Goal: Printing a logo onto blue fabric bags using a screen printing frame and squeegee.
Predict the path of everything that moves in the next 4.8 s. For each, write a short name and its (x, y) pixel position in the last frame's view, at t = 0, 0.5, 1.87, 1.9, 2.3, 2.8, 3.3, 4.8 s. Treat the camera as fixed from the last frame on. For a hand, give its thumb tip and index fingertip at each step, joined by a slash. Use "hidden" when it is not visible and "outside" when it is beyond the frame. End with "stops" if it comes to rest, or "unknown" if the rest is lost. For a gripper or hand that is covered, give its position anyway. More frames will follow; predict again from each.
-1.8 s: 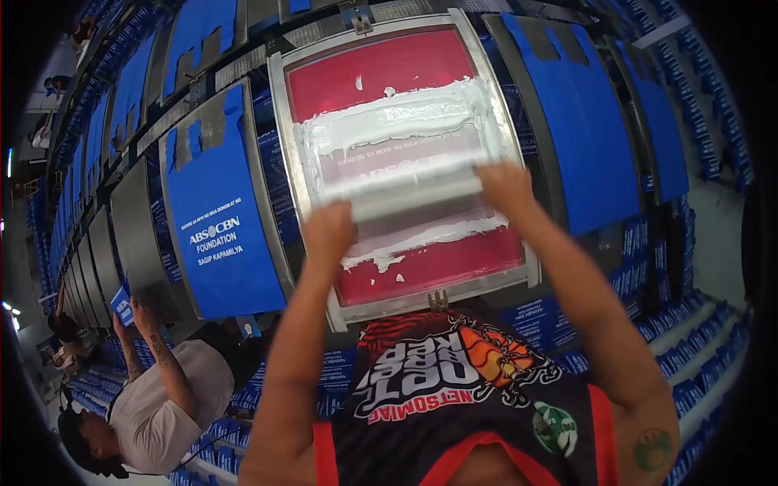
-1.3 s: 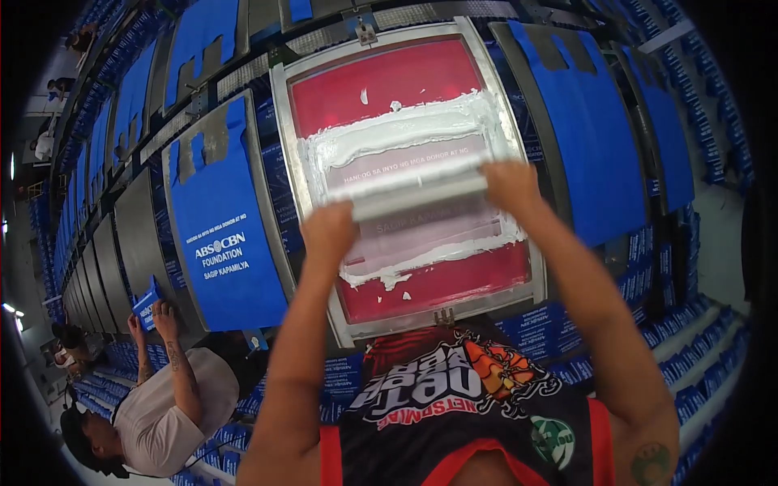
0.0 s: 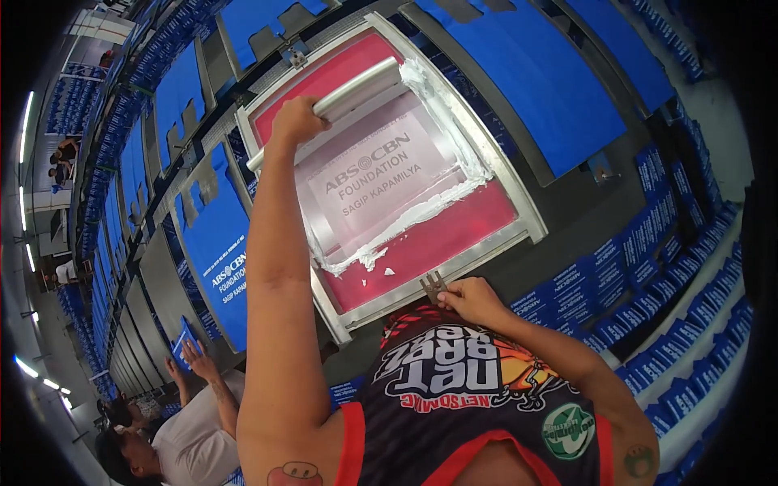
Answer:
metal squeegee: (331, 118) (332, 114) (328, 118) (328, 117) (326, 114) (408, 244) (356, 162) (352, 147)
screen printing frame with red mesh: (379, 176) (381, 173) (370, 174) (370, 174) (378, 178) (382, 172) (374, 172) (366, 166)
left hand: (325, 125)/(322, 107) (330, 124)/(327, 104) (328, 121)/(326, 97) (328, 121)/(325, 97) (325, 124)/(323, 103) (395, 246)/(400, 229) (348, 168)/(353, 154) (310, 188)/(304, 185)
right hand: (442, 296)/(442, 300) (448, 294)/(459, 298) (449, 270)/(463, 271) (462, 281)/(476, 282) (442, 297)/(446, 300) (435, 289)/(437, 293) (435, 292)/(439, 293) (420, 118)/(415, 111)

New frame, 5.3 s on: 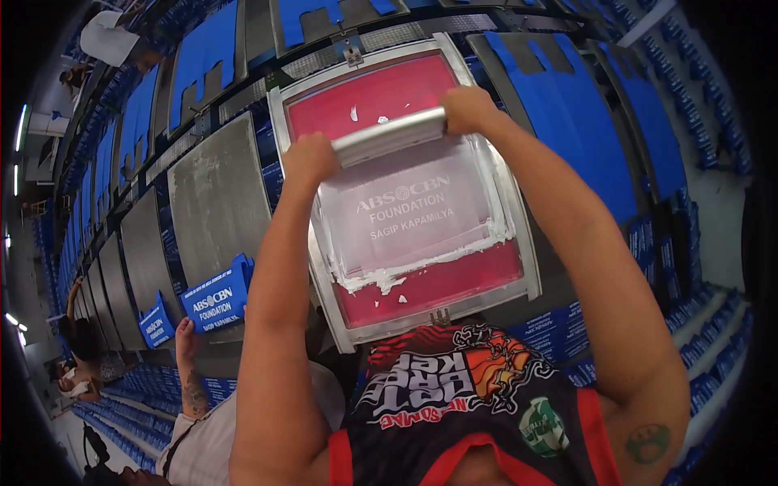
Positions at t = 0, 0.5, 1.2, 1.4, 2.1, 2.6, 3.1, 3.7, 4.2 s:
metal squeegee: (387, 137) (375, 106) (378, 136) (396, 201) (399, 193) (303, 206) (428, 151) (502, 135) (551, 125)
screen printing frame with red mesh: (401, 190) (403, 190) (401, 197) (402, 193) (406, 187) (404, 187) (511, 160) (547, 145) (558, 144)
left hand: (335, 166)/(327, 155) (376, 127)/(370, 109) (376, 146)/(372, 126) (384, 214)/(390, 193) (394, 198)/(397, 182) (290, 203)/(292, 202) (417, 156)/(409, 150) (502, 127)/(493, 127) (559, 133)/(538, 119)
right hand: (457, 131)/(454, 119) (439, 329)/(442, 336) (440, 327)/(438, 328) (433, 322)/(431, 323) (440, 325)/(444, 326) (532, 229)/(526, 235) (611, 216)/(597, 224) (633, 180)/(622, 189) (601, 259)/(594, 262)

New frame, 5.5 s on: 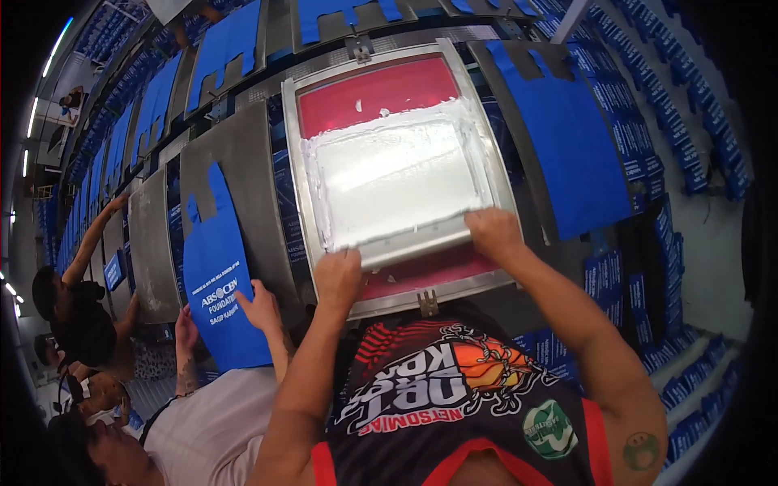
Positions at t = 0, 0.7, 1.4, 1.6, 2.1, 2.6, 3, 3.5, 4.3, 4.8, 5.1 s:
metal squeegee: (411, 243) (387, 149) (382, 126) (373, 116) (400, 218) (378, 127) (365, 111) (368, 103) (382, 182) (370, 168) (310, 194)
screen printing frame with red mesh: (399, 177) (399, 177) (399, 177) (399, 177) (399, 177) (399, 177) (399, 177) (405, 197) (403, 187) (402, 180) (404, 179)
left hand: (352, 254)/(350, 253) (338, 181)/(330, 172) (363, 140)/(359, 123) (371, 131)/(368, 112) (391, 231)/(382, 217) (326, 150)/(319, 142) (369, 124)/(366, 108) (367, 115)/(366, 96) (382, 191)/(383, 169) (364, 178)/(352, 163) (294, 192)/(297, 190)
right hand: (471, 212)/(471, 215) (455, 144)/(454, 138) (438, 126)/(440, 108) (455, 274)/(455, 264) (468, 205)/(463, 193) (447, 118)/(444, 110) (439, 273)/(454, 283) (430, 320)/(426, 324) (425, 309)/(423, 314) (455, 287)/(461, 290) (516, 220)/(515, 224)

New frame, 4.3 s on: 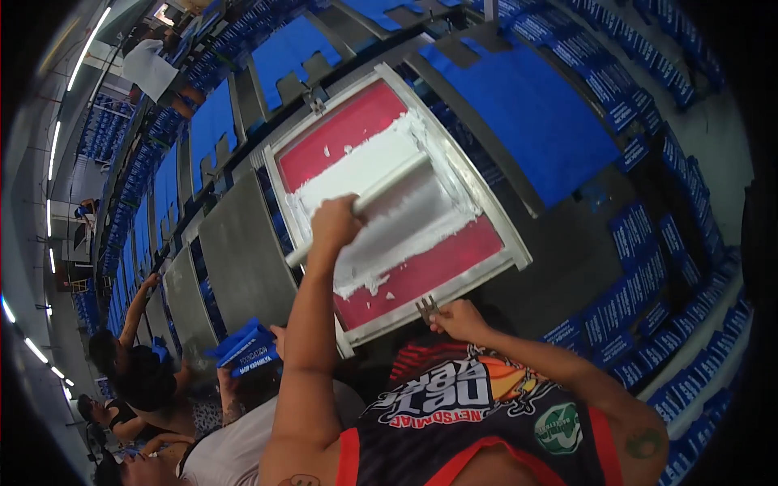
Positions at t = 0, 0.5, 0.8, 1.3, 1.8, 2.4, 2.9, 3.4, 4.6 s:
metal squeegee: (361, 209) (347, 200) (309, 236) (399, 163) (452, 133) (495, 82) (536, 120) (563, 144) (527, 112)
screen printing frame with red mesh: (387, 209) (378, 202) (383, 201) (493, 140) (529, 125) (529, 122) (526, 123) (528, 125) (520, 112)
left hand: (362, 217)/(358, 198) (343, 210)/(332, 200) (294, 238)/(298, 236) (388, 166)/(384, 164) (444, 129)/(439, 130) (490, 89)/(478, 77) (526, 125)/(528, 113) (557, 153)/(557, 141) (481, 133)/(480, 131)
right hand: (433, 317)/(434, 322) (447, 287)/(459, 289) (499, 206)/(504, 211) (589, 163)/(584, 175) (606, 133)/(604, 147) (595, 215)/(591, 223) (588, 217)/(587, 222) (590, 219)/(589, 223) (566, 94)/(562, 92)

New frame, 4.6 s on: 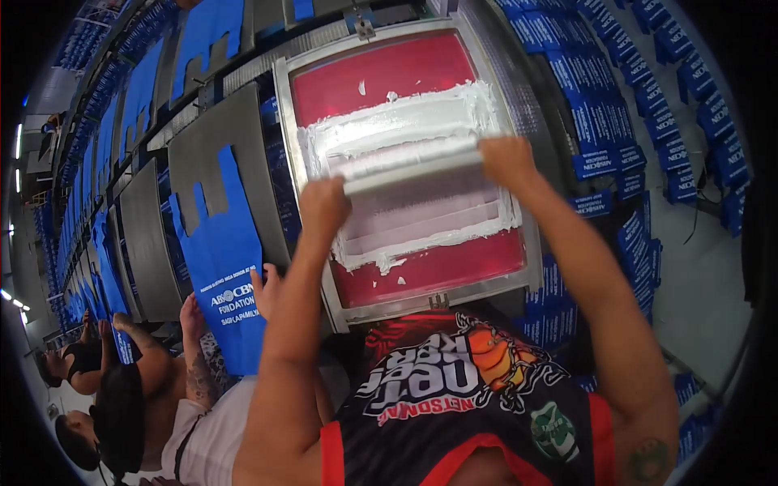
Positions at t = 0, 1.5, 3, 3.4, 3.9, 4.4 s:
metal squeegee: (411, 174) (387, 96) (347, 173) (319, 195) (551, 160) (581, 86)
screen printing frame with red mesh: (404, 170) (424, 191) (416, 180) (425, 180) (595, 165) (600, 97)
left hand: (339, 191)/(339, 187) (385, 110)/(382, 87) (348, 177)/(335, 168) (303, 194)/(306, 188) (548, 156)/(534, 147) (584, 81)/(565, 74)
right hand: (487, 159)/(485, 154) (439, 320)/(436, 325) (479, 276)/(482, 277) (536, 216)/(527, 229) (668, 218)/(655, 227) (670, 151)/(659, 159)

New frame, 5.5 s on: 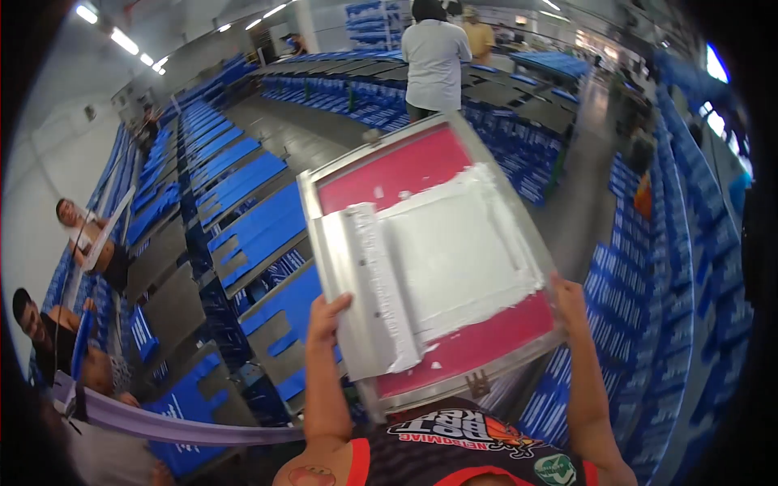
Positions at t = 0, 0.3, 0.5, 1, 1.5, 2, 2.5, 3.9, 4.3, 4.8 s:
metal squeegee: (370, 289) (329, 288) (337, 281) (378, 296) (384, 322) (379, 326) (381, 331) (412, 247) (397, 253) (408, 250)
screen printing frame with red mesh: (430, 261) (379, 227) (376, 214) (377, 244) (375, 267) (366, 269) (364, 268) (361, 276) stops
left hand: (348, 297)/(349, 292) (315, 298)/(311, 295) (327, 289)/(321, 289) (376, 303)/(370, 315) (386, 324)/(380, 339) (381, 331)/(376, 341) (382, 332)/(379, 347) (435, 282)/(431, 282) (421, 288)/(416, 291) (424, 291)/(417, 293)
right hand: (551, 275)/(556, 300) (465, 202)/(480, 217) (440, 174)/(451, 187) (388, 185)/(399, 196) (376, 207)/(385, 212) (368, 204)/(378, 209) (370, 206)/(368, 206) (382, 218)/(383, 218) (369, 220)/(368, 226) (374, 222)/(373, 225)

